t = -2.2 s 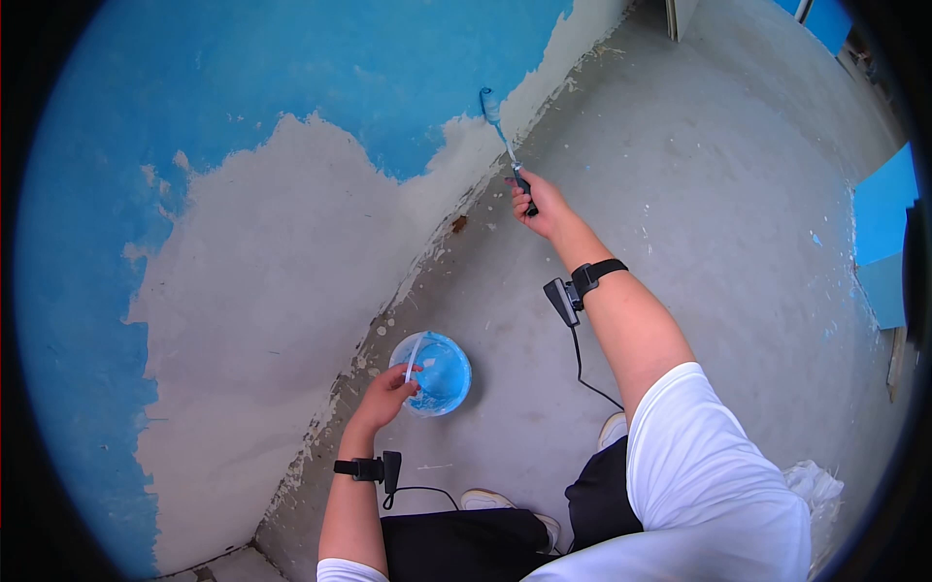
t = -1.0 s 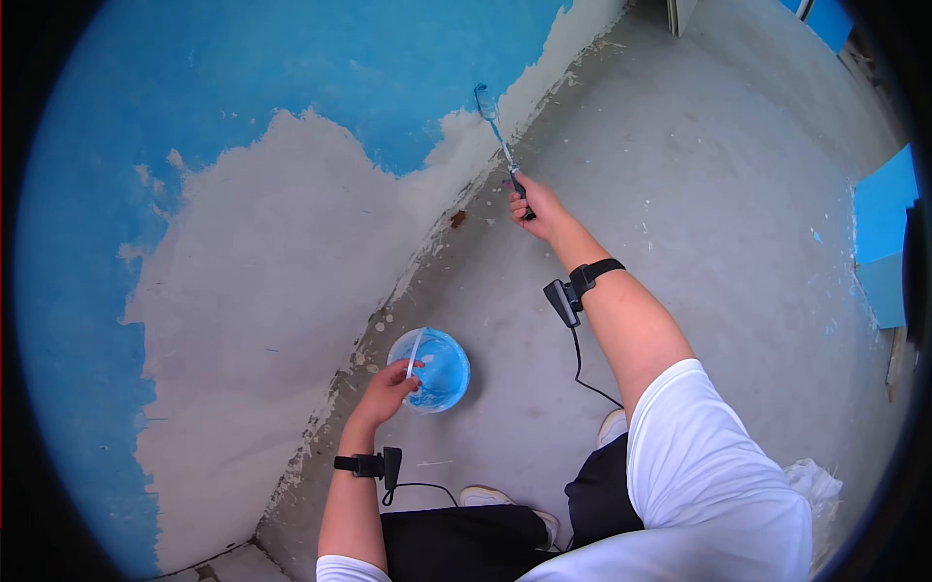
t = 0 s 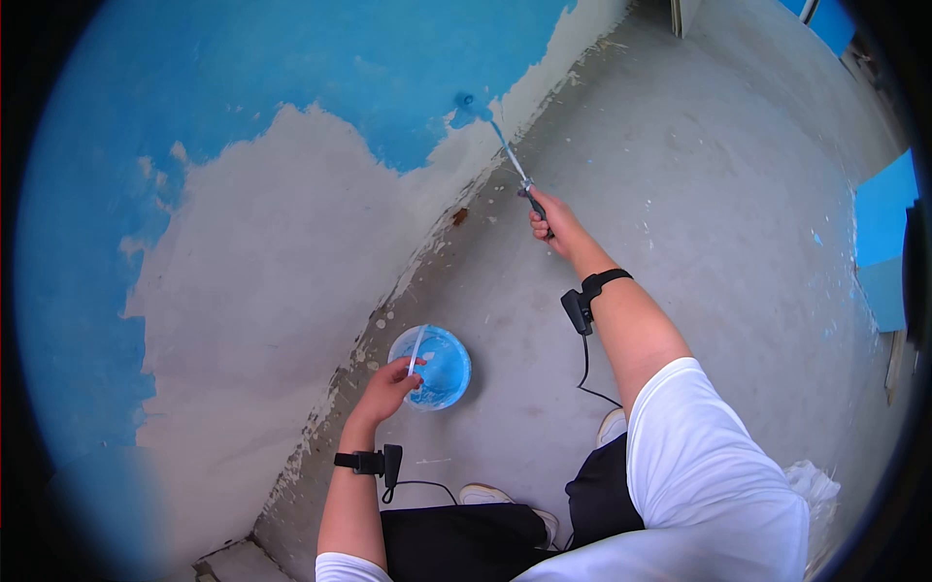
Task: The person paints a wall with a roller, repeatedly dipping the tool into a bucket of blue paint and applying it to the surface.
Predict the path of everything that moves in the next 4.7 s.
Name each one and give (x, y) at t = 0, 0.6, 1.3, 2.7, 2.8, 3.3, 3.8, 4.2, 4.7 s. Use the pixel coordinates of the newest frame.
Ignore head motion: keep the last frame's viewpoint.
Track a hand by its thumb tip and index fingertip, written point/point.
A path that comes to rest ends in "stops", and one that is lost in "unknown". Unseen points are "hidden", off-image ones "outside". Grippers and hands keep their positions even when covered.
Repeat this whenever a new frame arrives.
small paint roller with dark handle: (515, 163) (496, 172) (498, 150) (492, 159) (491, 166) (483, 132) (484, 167) (481, 146) (491, 169)
right hand: (532, 186)/(524, 196) (514, 200)/(508, 210) (514, 183)/(512, 193) (516, 195)/(522, 205) (518, 202)/(527, 212) (509, 175)/(510, 186) (511, 206)/(517, 214) (507, 188)/(510, 197) (517, 205)/(528, 202)

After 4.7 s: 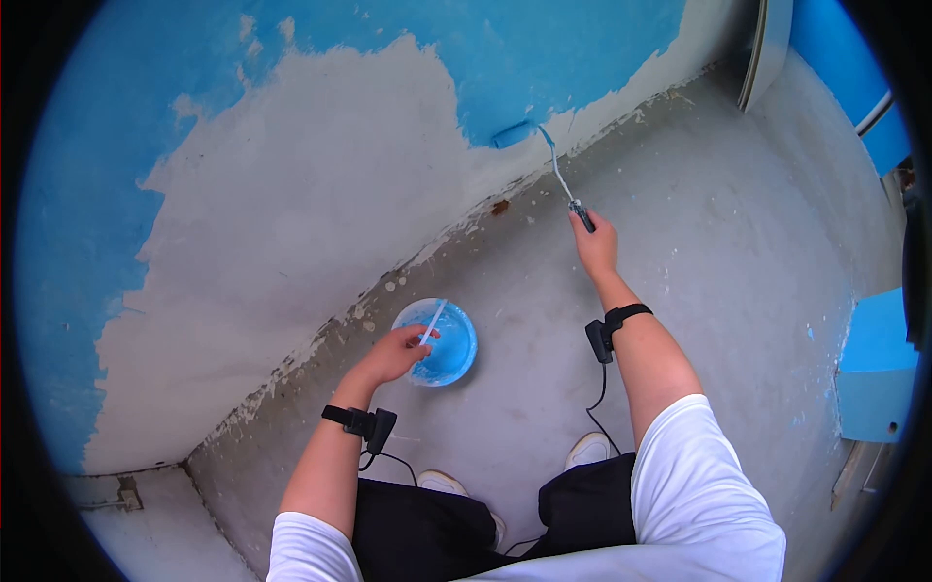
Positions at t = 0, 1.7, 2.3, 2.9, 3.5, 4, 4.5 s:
small paint roller with dark handle: (558, 173) (580, 178) (572, 167) (561, 190) (583, 157) (585, 160) (579, 168)
right hand: (572, 214)/(580, 216) (589, 208)/(578, 213) (580, 196)/(568, 200) (581, 220)/(571, 229) (587, 183)/(574, 188) (589, 184)/(579, 191) (584, 191)/(575, 203)

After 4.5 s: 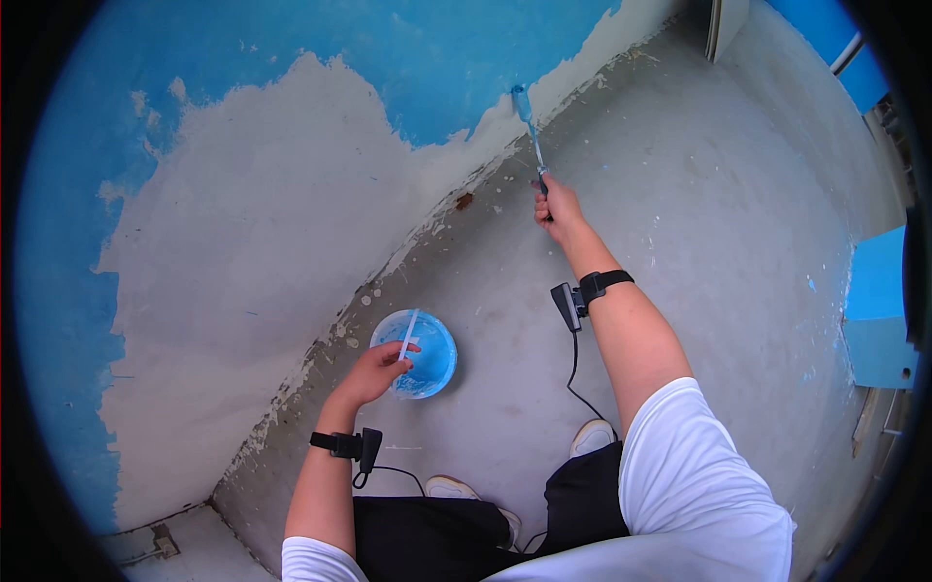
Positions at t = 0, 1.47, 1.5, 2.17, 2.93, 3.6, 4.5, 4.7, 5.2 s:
small paint roller with dark handle: (536, 148) (520, 174) (520, 174) (519, 115) (515, 146) (505, 170) (515, 120) (508, 164) (516, 134)
right hand: (545, 172)/(537, 186) (534, 191)/(524, 211) (533, 191)/(525, 212) (523, 164)/(523, 186) (536, 193)/(544, 204) (528, 211)/(536, 219) (527, 171)/(532, 180) (528, 205)/(535, 212) (538, 180)/(543, 190)

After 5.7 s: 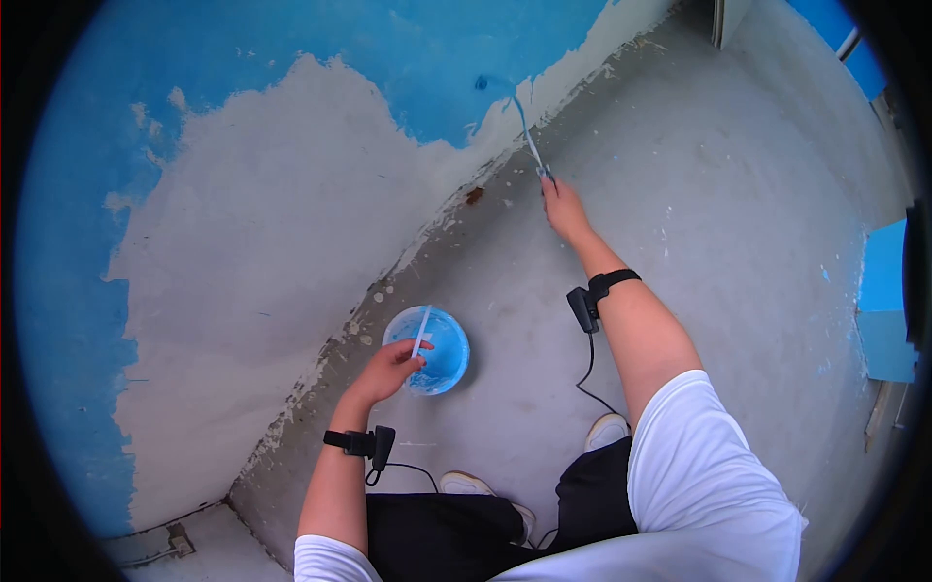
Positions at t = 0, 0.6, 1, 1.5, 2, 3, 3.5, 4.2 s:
small paint roller with dark handle: (529, 138) (546, 141) (529, 148) (506, 196) (527, 131) (522, 125) (503, 170) (493, 112)
right hand: (542, 177)/(544, 193) (563, 179)/(562, 198) (538, 178)/(533, 199) (531, 219)/(537, 237) (538, 169)/(534, 189) (540, 174)/(540, 190) (524, 213)/(534, 221) (520, 170)/(533, 175)

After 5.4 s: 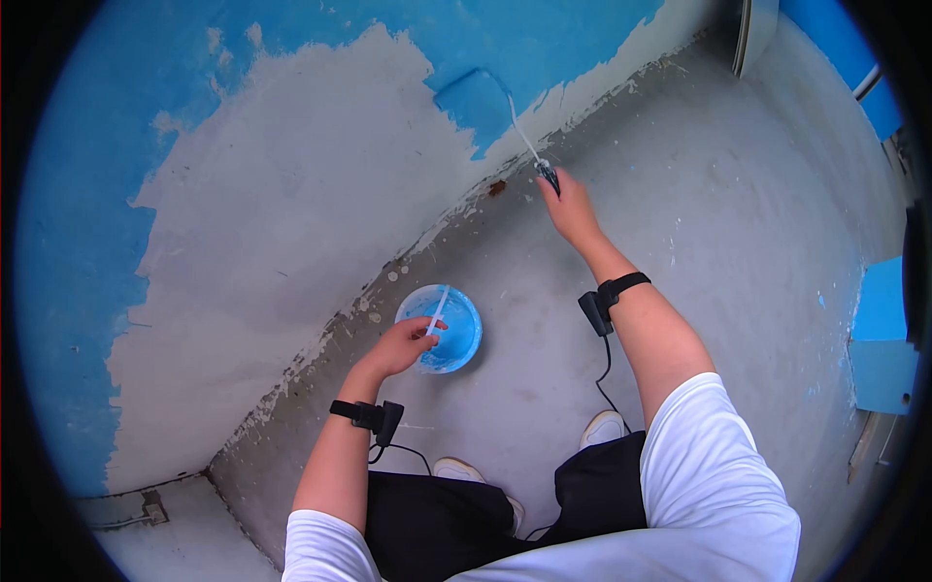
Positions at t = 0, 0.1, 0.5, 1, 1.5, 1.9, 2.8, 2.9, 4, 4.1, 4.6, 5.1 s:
small paint roller with dark handle: (517, 127) (522, 142) (521, 133) (524, 152) (512, 133) (526, 172) (534, 156) (527, 149) (524, 172) (523, 170) (526, 176) (529, 161)
right hand: (538, 180)/(549, 182) (545, 191)/(557, 194) (545, 185)/(556, 188) (546, 199)/(559, 204) (531, 189)/(544, 196) (548, 212)/(563, 217) (557, 201)/(570, 205) (549, 196)/(561, 200) (546, 212)/(561, 218) (547, 209)/(562, 215) (547, 212)/(562, 218) (552, 204)/(566, 209)

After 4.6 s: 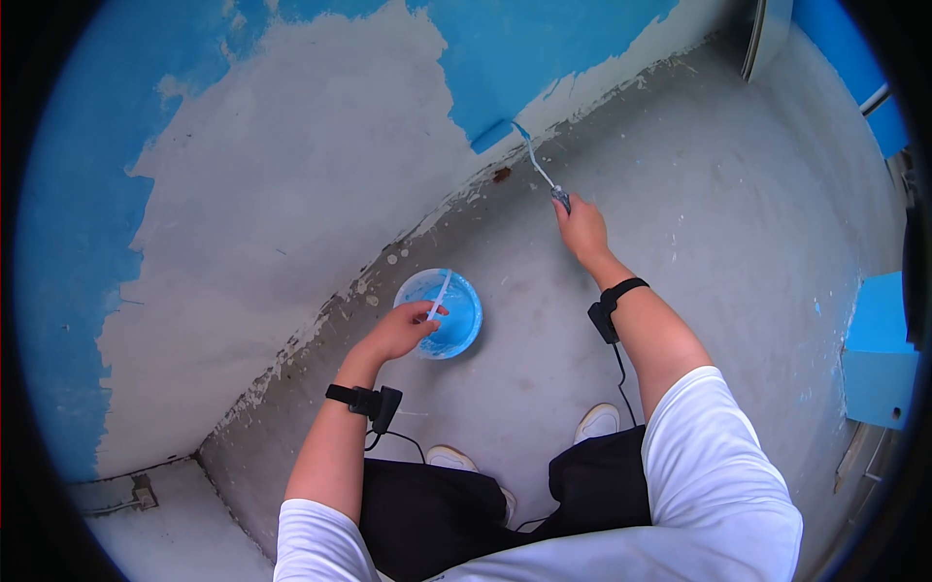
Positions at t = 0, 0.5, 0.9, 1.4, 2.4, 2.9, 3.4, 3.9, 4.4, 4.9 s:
small paint roller with dark handle: (534, 163) (539, 148) (543, 147) (541, 154) (573, 143) (565, 147) (569, 155) stops
right hand: (555, 201)/(569, 207) (560, 193)/(573, 199) (564, 192)/(576, 199) (561, 198)/(572, 206) (583, 169)/(572, 180) (571, 170)/(559, 181) (575, 174)/(564, 184) (572, 186)/(563, 194) stops

